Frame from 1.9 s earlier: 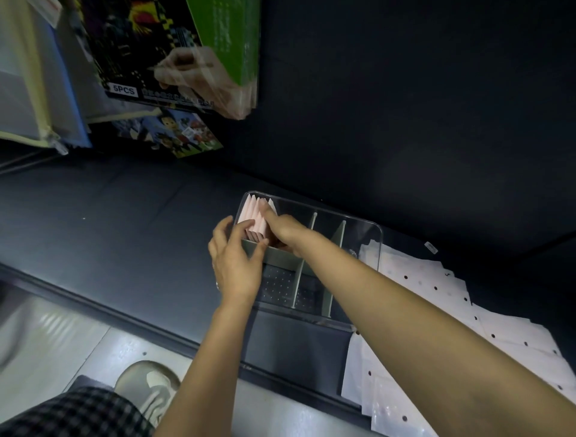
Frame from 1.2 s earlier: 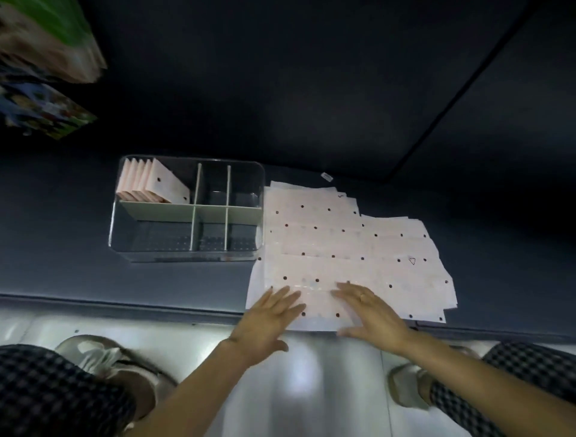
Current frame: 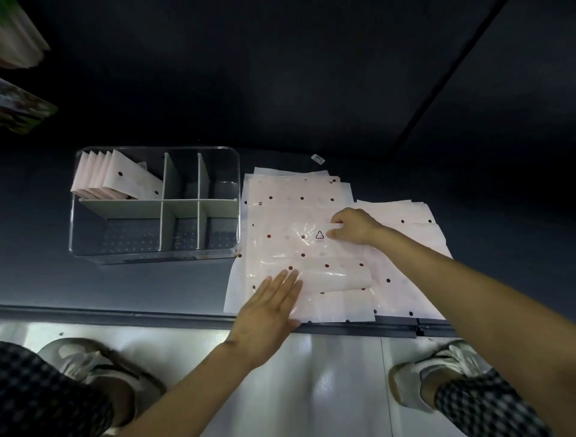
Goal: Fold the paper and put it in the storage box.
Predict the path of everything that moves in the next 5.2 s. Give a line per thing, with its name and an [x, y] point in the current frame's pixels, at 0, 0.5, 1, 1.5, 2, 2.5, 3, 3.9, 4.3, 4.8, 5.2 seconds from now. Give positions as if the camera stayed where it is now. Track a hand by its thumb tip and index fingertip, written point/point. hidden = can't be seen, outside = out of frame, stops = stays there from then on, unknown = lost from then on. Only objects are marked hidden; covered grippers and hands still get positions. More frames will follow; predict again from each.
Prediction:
pink polka-dot bag: [311, 257] [306, 254] [311, 257] [311, 259] [312, 276] [309, 280] [306, 280] [315, 276] [309, 279] [305, 290] [307, 289]
left hand: [296, 329]/[294, 288] [305, 329]/[300, 281] [292, 324]/[300, 287] [292, 312]/[292, 271] [269, 291]/[249, 304] [294, 297]/[276, 260] [308, 319]/[288, 271] [299, 282]/[291, 285] [299, 273]/[310, 282] [272, 331]/[290, 299] [285, 300]/[290, 295]
right hand: [326, 231]/[330, 232] [310, 259]/[310, 234] [350, 318]/[359, 285] [347, 284]/[333, 274] [351, 271]/[351, 261] [340, 262]/[347, 256] [304, 274]/[297, 252] [346, 254]/[332, 247] [317, 278]/[313, 273] [313, 294]/[308, 293] [339, 315]/[316, 283]

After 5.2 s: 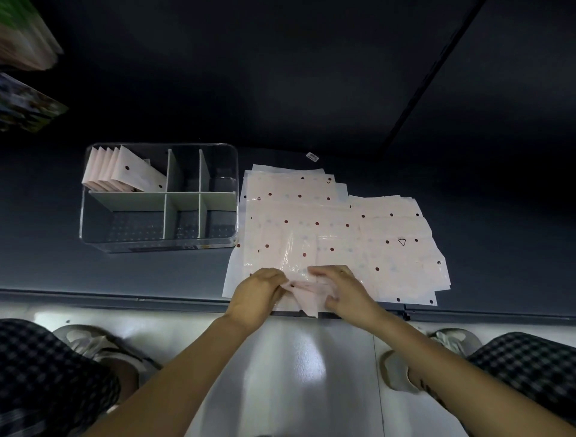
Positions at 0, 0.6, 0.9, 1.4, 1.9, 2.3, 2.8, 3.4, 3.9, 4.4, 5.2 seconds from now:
pink polka-dot bag: [301, 275] [300, 263] [301, 264] [301, 261] [302, 266] [308, 257] [254, 240] [160, 151] [130, 162] [143, 171] [143, 171]
left hand: [280, 286]/[285, 282] [292, 271]/[276, 281] [290, 271]/[278, 282] [288, 267]/[291, 249] [307, 288]/[301, 247] [286, 264]/[304, 245] [248, 244]/[239, 250] [122, 185]/[121, 170] [110, 190]/[110, 173] [140, 193]/[144, 185] [274, 301]/[283, 299]
right hand: [330, 300]/[309, 271] [308, 266]/[322, 284] [310, 269]/[317, 279] [310, 268]/[320, 275] [310, 279]/[326, 272] [321, 254]/[330, 249] [265, 226]/[278, 246] [165, 149]/[169, 147] [118, 154]/[136, 184] [154, 165]/[155, 180] [330, 310]/[328, 307]

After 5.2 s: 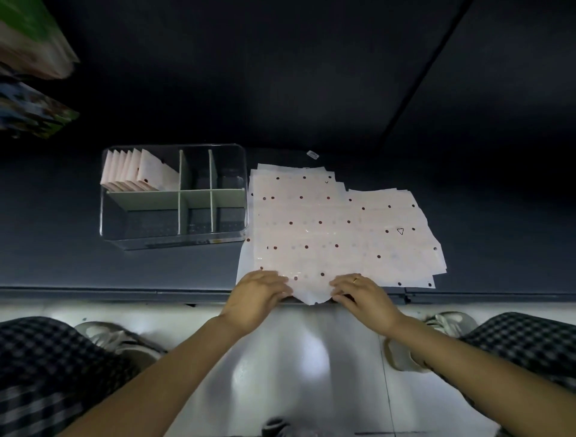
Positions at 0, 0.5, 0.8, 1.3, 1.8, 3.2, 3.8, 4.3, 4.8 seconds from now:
pink polka-dot bag: [304, 248] [313, 234] [307, 223] [302, 227] [307, 234] [300, 261] [301, 256] [304, 253] [304, 251]
left hand: [285, 289]/[293, 287] [281, 234]/[271, 211] [305, 267]/[301, 235] [306, 276]/[303, 244] [305, 276]/[306, 244] [278, 275]/[275, 280] [268, 265]/[253, 239] [304, 287]/[295, 250] [304, 287]/[295, 250]
right hand: [336, 296]/[335, 293] [336, 209]/[332, 214] [322, 193]/[319, 198] [321, 190]/[319, 189] [333, 275]/[337, 240] [337, 262]/[330, 262] [332, 244]/[337, 231] [335, 247]/[341, 223] [316, 269]/[325, 237]

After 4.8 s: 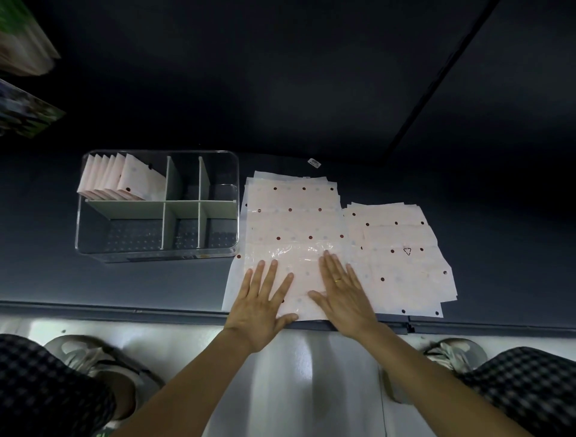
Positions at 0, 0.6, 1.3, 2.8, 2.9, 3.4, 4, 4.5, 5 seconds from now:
pink polka-dot bag: [300, 268] [312, 267] [311, 269] [292, 293] [289, 292] [236, 231] [153, 168] [147, 177] [145, 179]
left hand: [297, 312]/[289, 269] [300, 276]/[293, 273] [300, 262]/[306, 265] [304, 262]/[307, 271] [295, 259]/[297, 266] [217, 227]/[212, 229] [120, 195]/[123, 187] [129, 201]/[126, 185] [143, 202]/[148, 196]
right hand: [311, 292]/[323, 255] [333, 258]/[323, 252] [321, 268]/[322, 276] [305, 287]/[334, 300] [306, 285]/[314, 302] [240, 238]/[233, 227] [164, 170]/[165, 164] [128, 160]/[144, 182] [153, 158]/[157, 179]

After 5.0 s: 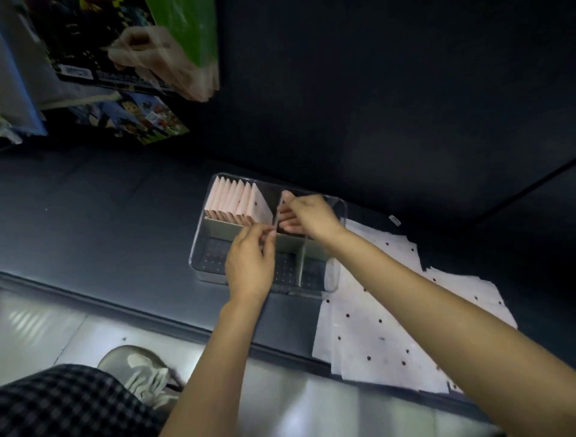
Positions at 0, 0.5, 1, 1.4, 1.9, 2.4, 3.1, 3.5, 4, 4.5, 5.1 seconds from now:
pink polka-dot bag: [378, 320] [378, 320] [381, 323] [398, 333] [390, 295] [381, 292] [383, 293] [379, 293] [380, 292] [385, 331] [395, 325]
left hand: [269, 232]/[272, 227] [355, 381]/[365, 345] [349, 382]/[358, 369] [376, 339]/[379, 351] [391, 337]/[395, 308] [388, 363]/[376, 316] [386, 359]/[377, 314] [378, 347]/[375, 314] [373, 337]/[369, 307] [361, 341]/[366, 341] [379, 323]/[370, 291]
right hand: [283, 192]/[278, 211] [411, 394]/[405, 356] [418, 427]/[427, 414] [453, 372]/[449, 374] [412, 261]/[409, 263] [402, 273]/[398, 257] [421, 349]/[424, 337] [424, 359]/[410, 339] [427, 328]/[423, 326] [442, 358]/[448, 363] [433, 335]/[462, 348]

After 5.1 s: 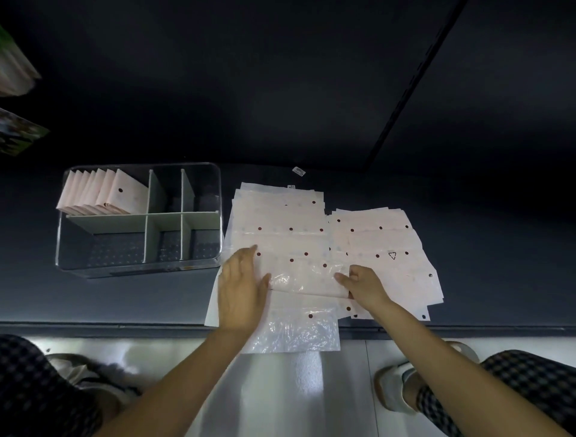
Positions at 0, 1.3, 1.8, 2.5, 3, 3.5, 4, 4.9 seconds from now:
pink polka-dot bag: [299, 275] [296, 257] [298, 292] [283, 274] [280, 261] [276, 268] [282, 300] [292, 280]
left hand: [270, 277]/[257, 249] [288, 247]/[300, 252] [285, 265]/[285, 249] [258, 239]/[262, 244] [262, 261]/[265, 264] [260, 271]/[256, 229] [264, 280]/[266, 270] [275, 287]/[279, 286]
right hand: [336, 275]/[356, 281] [313, 252]/[325, 216] [309, 270]/[306, 249] [288, 268]/[284, 270] [286, 265]/[280, 259] [275, 306]/[280, 233] [278, 341]/[300, 266] [301, 333]/[298, 283]

